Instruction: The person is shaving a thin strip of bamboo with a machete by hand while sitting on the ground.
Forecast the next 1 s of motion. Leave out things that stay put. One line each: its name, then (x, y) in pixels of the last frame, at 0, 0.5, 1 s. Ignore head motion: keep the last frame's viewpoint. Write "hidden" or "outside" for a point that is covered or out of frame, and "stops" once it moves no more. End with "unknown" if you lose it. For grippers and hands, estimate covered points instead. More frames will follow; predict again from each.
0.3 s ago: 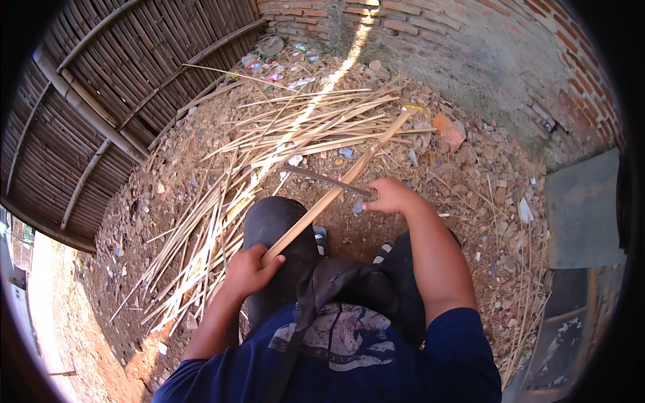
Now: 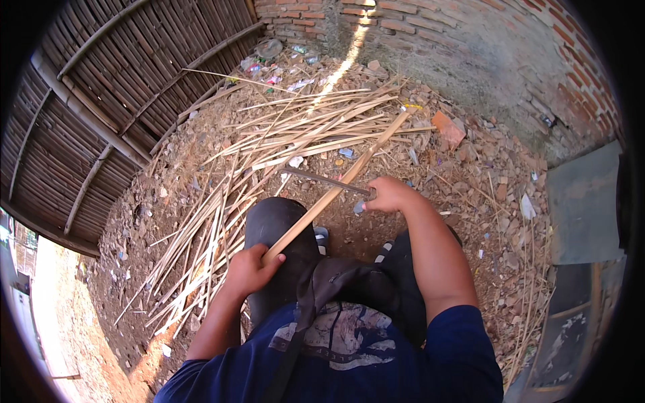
machete: (333, 182) (322, 192) (320, 199)

